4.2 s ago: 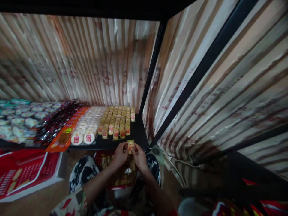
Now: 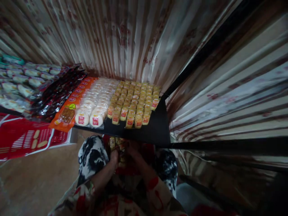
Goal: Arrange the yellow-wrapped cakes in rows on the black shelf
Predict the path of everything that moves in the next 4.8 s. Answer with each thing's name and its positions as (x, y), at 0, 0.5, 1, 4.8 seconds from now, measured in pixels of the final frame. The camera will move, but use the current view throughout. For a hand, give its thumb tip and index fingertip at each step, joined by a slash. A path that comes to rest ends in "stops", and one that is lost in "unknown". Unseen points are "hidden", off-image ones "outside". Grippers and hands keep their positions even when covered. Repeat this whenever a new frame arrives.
yellow-wrapped cake with red label: hidden (124, 148) (141, 148) hidden
left hand: (119, 149)/(121, 147) (122, 150)/(124, 145) (137, 150)/(142, 148) (158, 116)/(156, 111)

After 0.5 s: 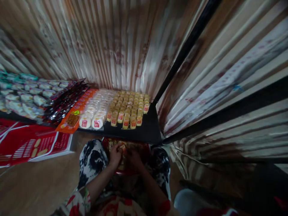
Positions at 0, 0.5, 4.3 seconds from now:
yellow-wrapped cake with red label: (122, 148) (136, 144) hidden
left hand: (120, 149)/(122, 145) (132, 145)/(137, 143) (149, 117)/(148, 114)
right hand: (125, 153)/(123, 150) (134, 151)/(133, 146) unknown

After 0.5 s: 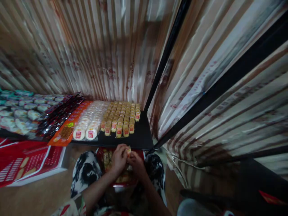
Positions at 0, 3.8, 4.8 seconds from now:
yellow-wrapped cake with red label: (128, 151) hidden (136, 117)
left hand: (125, 152)/(129, 150) (140, 124)/(139, 122) (142, 125)/(141, 123)

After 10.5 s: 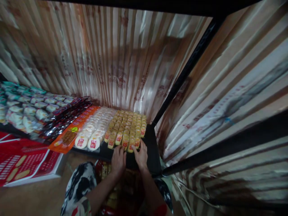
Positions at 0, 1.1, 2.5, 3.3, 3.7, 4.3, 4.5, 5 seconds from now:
left hand: (124, 152)/(124, 147) (124, 146)/(124, 146) (124, 148)/(123, 139) (113, 151)/(115, 140) (112, 150)/(113, 141) (113, 143)/(111, 136) (114, 143)/(110, 135) (117, 144)/(110, 135)

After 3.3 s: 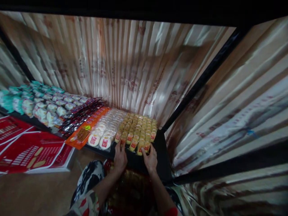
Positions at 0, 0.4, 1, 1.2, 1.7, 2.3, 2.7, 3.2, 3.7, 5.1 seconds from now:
left hand: (123, 152)/(125, 141) (123, 151)/(124, 142) (124, 144)/(122, 137) (124, 144)/(121, 137) (127, 146)/(121, 136) (128, 146)/(121, 136) (129, 146)/(121, 135) (127, 147)/(122, 138) (121, 144)/(118, 139) (121, 136)/(119, 134)

